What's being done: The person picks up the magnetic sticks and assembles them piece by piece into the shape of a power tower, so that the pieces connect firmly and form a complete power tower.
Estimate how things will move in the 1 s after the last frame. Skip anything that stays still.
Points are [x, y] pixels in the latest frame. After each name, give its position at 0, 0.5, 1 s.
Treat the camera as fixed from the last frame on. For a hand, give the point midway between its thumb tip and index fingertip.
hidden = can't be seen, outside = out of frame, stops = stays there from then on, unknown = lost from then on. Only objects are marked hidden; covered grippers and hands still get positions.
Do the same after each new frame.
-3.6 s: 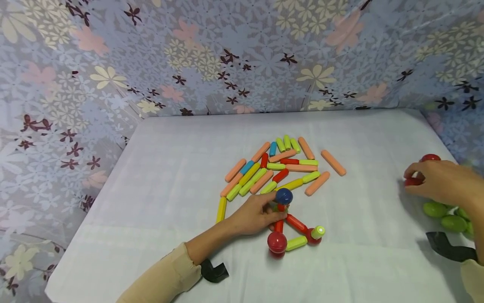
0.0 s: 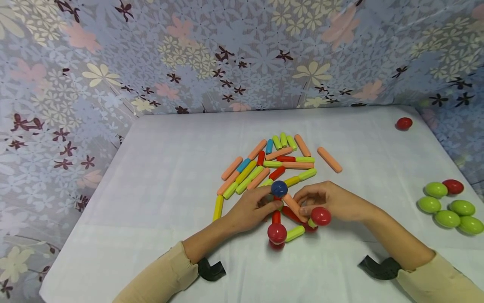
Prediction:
short lime-green magnetic stick: [295, 233] [295, 233] [305, 221]
red magnetic ball: [311, 227] [310, 224] [302, 203]
red magnetic ball: [277, 245] [278, 245] [309, 242]
short red magnetic stick: [276, 218] [275, 217] [291, 233]
lime-green magnetic ball: [276, 208] [275, 207] [272, 226]
short lime-green magnetic stick: [312, 222] [312, 220] [303, 198]
short red magnetic stick: [278, 199] [275, 200] [272, 220]
red magnetic ball: [277, 233] [277, 233] [319, 234]
dark blue magnetic ball: [279, 189] [277, 189] [272, 209]
red magnetic ball: [321, 216] [320, 213] [308, 188]
left hand: [289, 201] [279, 199] [281, 209]
right hand: [302, 206] [312, 221] [310, 206]

